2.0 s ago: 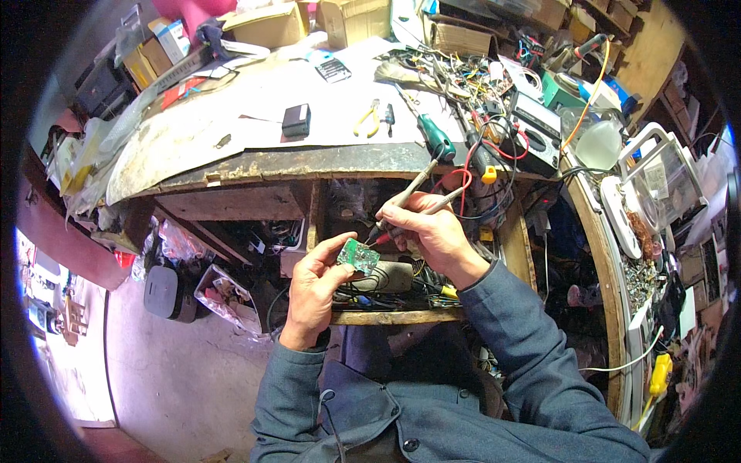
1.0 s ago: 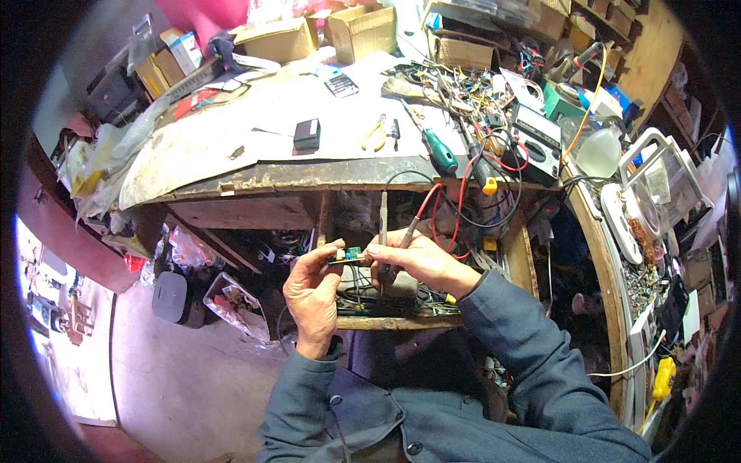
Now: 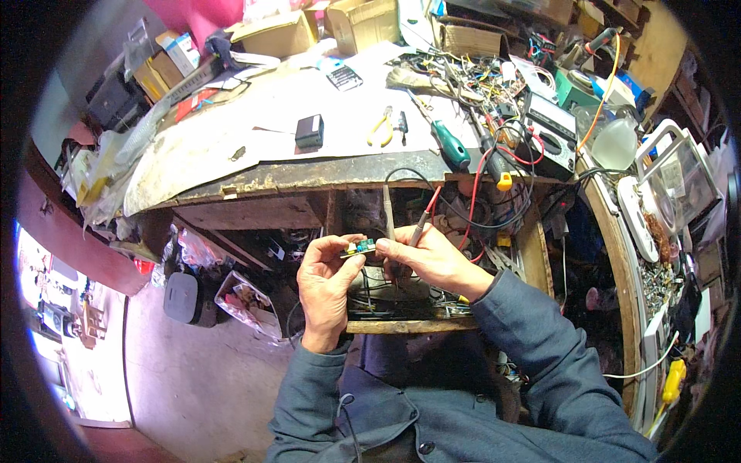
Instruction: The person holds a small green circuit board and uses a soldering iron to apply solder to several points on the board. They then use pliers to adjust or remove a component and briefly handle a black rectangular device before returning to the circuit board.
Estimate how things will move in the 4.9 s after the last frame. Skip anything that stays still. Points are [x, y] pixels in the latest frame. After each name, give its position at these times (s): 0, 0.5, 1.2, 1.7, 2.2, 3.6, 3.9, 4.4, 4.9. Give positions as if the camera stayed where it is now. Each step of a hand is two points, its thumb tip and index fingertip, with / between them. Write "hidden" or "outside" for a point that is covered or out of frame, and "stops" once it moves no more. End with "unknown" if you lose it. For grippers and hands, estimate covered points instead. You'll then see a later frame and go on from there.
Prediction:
left hand: [362, 259]/[347, 241] [366, 262]/[354, 247] [365, 263]/[359, 240] [364, 261]/[362, 238] [368, 260]/[363, 238] [372, 263]/[362, 248] stops
right hand: [380, 245]/[382, 263] [382, 238]/[384, 258] [380, 242]/[377, 245] [379, 246]/[383, 246] [380, 242]/[384, 247] [379, 245]/[376, 250] [380, 246]/[374, 248] [379, 248]/[372, 248] [379, 243]/[377, 253]

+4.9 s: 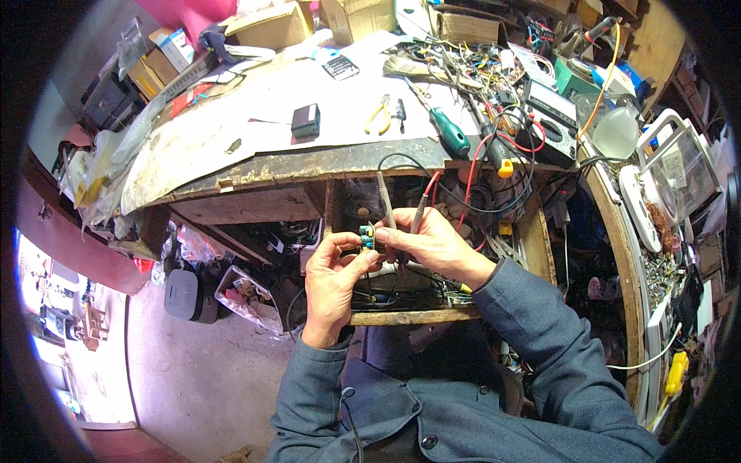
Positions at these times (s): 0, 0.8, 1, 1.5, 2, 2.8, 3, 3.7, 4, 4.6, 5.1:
small green circuit board: [367, 237] [372, 242] [369, 241] [370, 242] [373, 246] [364, 252] [366, 254] [368, 257] [367, 254] [371, 252] [374, 250]
pair of multimeter probes with red and black leads: [403, 223] [405, 221] [407, 223] [406, 225] [405, 225] [400, 237] [400, 237] [401, 238] [402, 235] [404, 232] [405, 230]
left hand: [373, 256]/[362, 238] [383, 260]/[362, 231] [379, 259]/[352, 229] [374, 264]/[355, 238] [379, 268]/[358, 248] [345, 252]/[332, 226] [351, 250]/[356, 238] [352, 249]/[355, 240] [352, 250]/[356, 240] [358, 252]/[360, 241] [362, 252]/[363, 242]
right hand: [379, 233]/[378, 243] [383, 225]/[387, 241] [383, 229]/[383, 244] [383, 233]/[381, 242] [381, 232]/[381, 245] [376, 268]/[382, 265] [376, 268]/[383, 268] [378, 259]/[378, 264] [376, 253]/[385, 263] [381, 250]/[389, 258] [385, 246]/[389, 253]

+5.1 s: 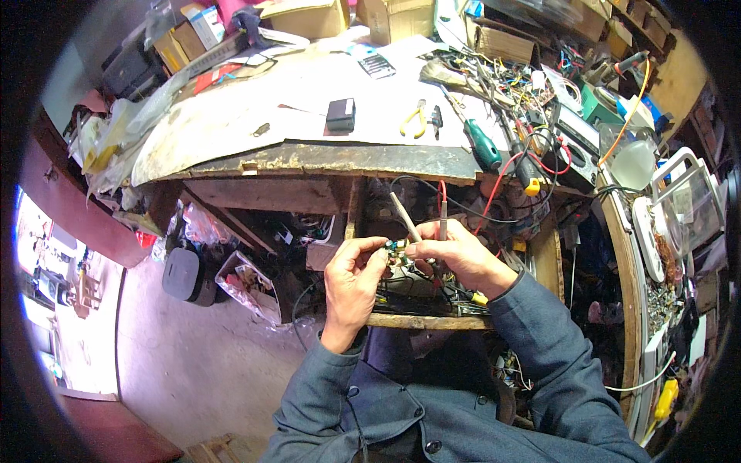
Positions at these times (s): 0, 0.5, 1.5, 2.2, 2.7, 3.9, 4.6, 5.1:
left hand: [383, 253]/[384, 242] [384, 251]/[387, 241] [381, 250]/[381, 237] [387, 261]/[376, 233] [396, 266]/[380, 233] [392, 259]/[381, 236] [369, 243]/[378, 233] [366, 240]/[380, 234]

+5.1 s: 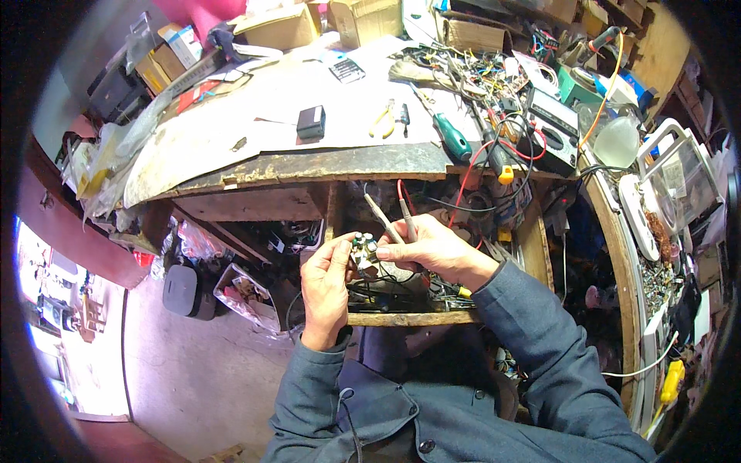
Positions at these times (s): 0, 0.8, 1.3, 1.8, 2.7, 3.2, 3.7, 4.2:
right hand: [378, 254]/[385, 255] [379, 257]/[386, 254] [380, 261]/[387, 254] [382, 265]/[389, 254] [379, 268]/[387, 256] [383, 253]/[387, 248] [384, 242]/[389, 245] [385, 237]/[396, 247]

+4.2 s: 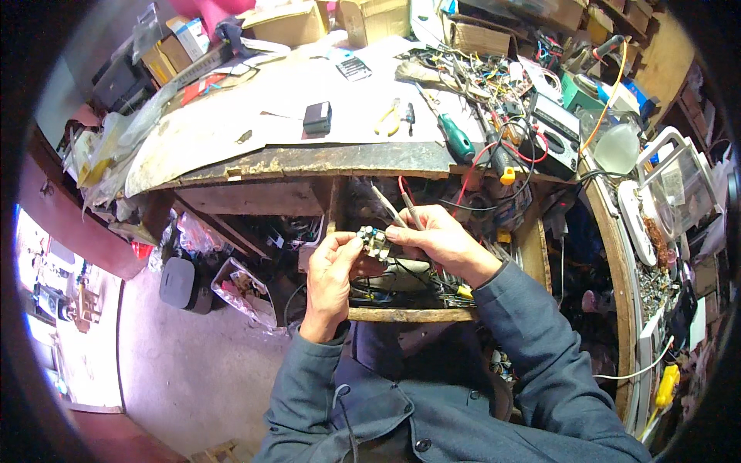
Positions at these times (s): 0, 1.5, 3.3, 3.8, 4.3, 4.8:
small green circuit board: [373, 242] [371, 239] [360, 247] [357, 249] [360, 250] [362, 252]
pair of multimeter probes with red and black leads: [411, 223] [408, 227] [426, 222] [429, 211] stops
left hand: [355, 239]/[361, 237] [369, 253]/[358, 234] [370, 250]/[364, 238] [367, 256]/[368, 247] [370, 256]/[375, 243] [371, 260]/[378, 242]
right hand: [386, 234]/[397, 243] [388, 232]/[390, 243] [424, 218]/[407, 222] [414, 208]/[406, 207] [407, 215]/[403, 213] [405, 210]/[405, 213]

